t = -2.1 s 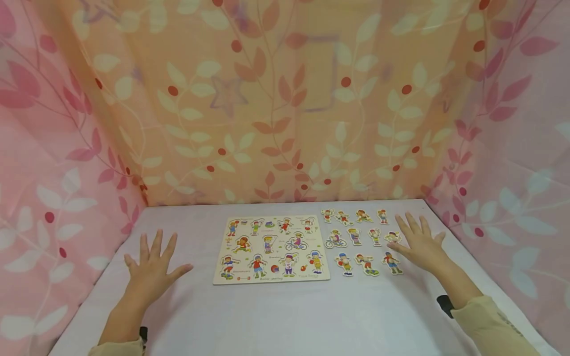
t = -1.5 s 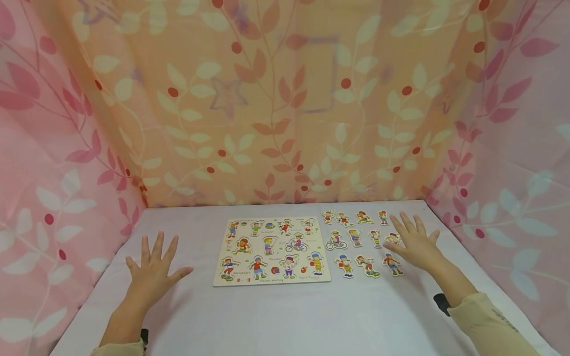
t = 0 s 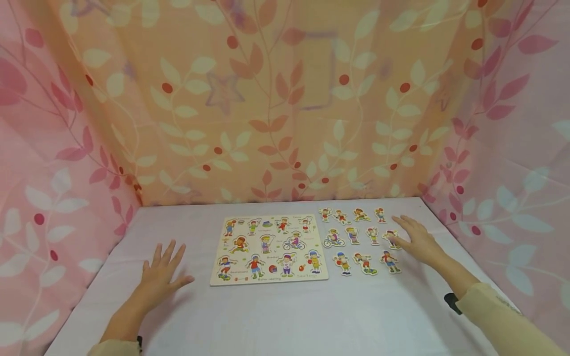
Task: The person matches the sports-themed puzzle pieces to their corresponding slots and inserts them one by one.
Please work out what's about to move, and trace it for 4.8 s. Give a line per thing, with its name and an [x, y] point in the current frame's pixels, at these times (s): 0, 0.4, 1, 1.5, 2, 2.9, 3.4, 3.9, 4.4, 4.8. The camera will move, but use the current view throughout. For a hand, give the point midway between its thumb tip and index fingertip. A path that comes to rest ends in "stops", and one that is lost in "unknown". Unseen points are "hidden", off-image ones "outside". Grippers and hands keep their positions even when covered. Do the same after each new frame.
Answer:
left hand: [187, 264] [201, 269] [211, 266] [216, 270] stops
right hand: [391, 229] [392, 220] [390, 215] [389, 215] [385, 214] [383, 218] [383, 218] [386, 219] [384, 221] [371, 221]

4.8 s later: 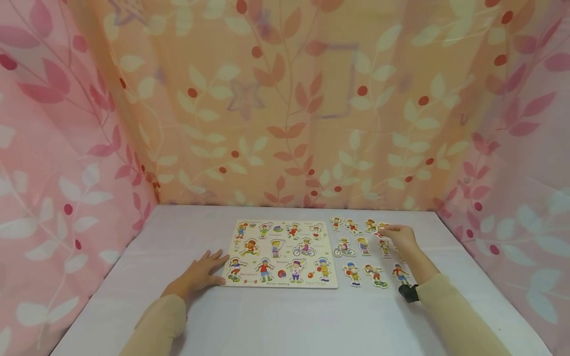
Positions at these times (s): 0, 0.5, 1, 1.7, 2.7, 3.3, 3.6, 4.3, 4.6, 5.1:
puzzle piece of child in blue shorts: [382, 229] [367, 227] [350, 227] [324, 227] [292, 227] [277, 226] [270, 226] [252, 226] [245, 227] [240, 230]
right hand: [383, 231] [366, 229] [348, 229] [322, 228] [288, 230] [273, 230] [266, 229] [249, 227] [243, 229] [239, 234]

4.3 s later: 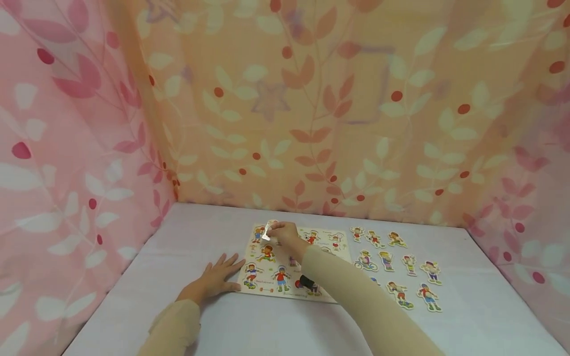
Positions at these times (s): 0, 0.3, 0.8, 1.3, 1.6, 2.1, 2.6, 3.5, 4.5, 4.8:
puzzle piece of child in blue shorts: [270, 231] [263, 231] stops
right hand: [267, 232] [260, 233] [256, 238] [260, 238] [273, 235] [299, 229] [323, 229] [371, 232] [410, 254] [412, 259]

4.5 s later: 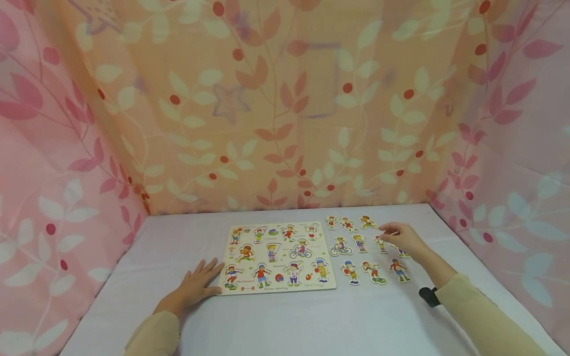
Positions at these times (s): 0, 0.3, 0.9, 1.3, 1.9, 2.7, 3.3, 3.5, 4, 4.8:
puzzle piece of child in green shirt: [380, 244] [380, 244] [380, 244] [380, 243] [380, 243] [374, 235] [351, 232] [342, 232] [321, 233] [300, 234]
right hand: [379, 235] [382, 239] [381, 244] [380, 246] [380, 247] [376, 239] [351, 237] [342, 236] [321, 236] [299, 236]

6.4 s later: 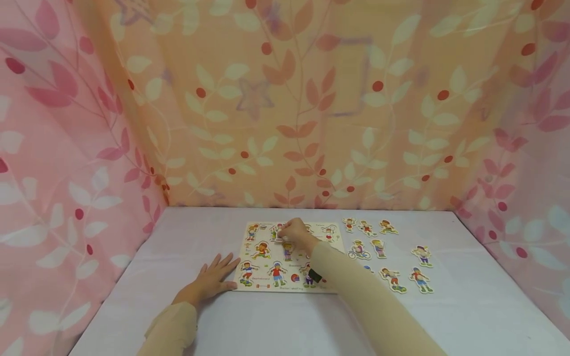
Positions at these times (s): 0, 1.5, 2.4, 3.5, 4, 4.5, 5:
right hand: [279, 236] [295, 228] [342, 211] [369, 223] [365, 226] stops

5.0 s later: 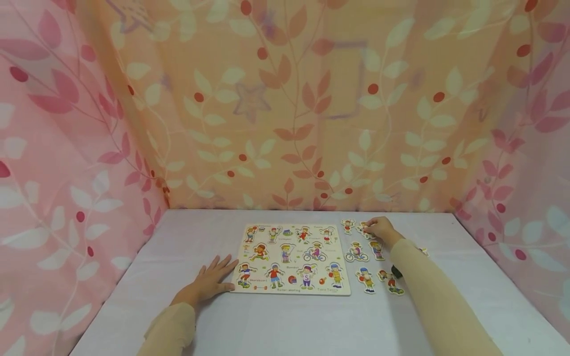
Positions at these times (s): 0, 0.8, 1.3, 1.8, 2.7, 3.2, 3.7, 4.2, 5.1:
puzzle piece of soccer player in red: [365, 229] [367, 230] [365, 228] [361, 230] [338, 233] [325, 235] [316, 236] [308, 238] [304, 234]
right hand: [365, 231] [366, 230] [366, 228] [360, 228] [336, 231] [325, 234] [314, 234] [306, 236] [303, 233]

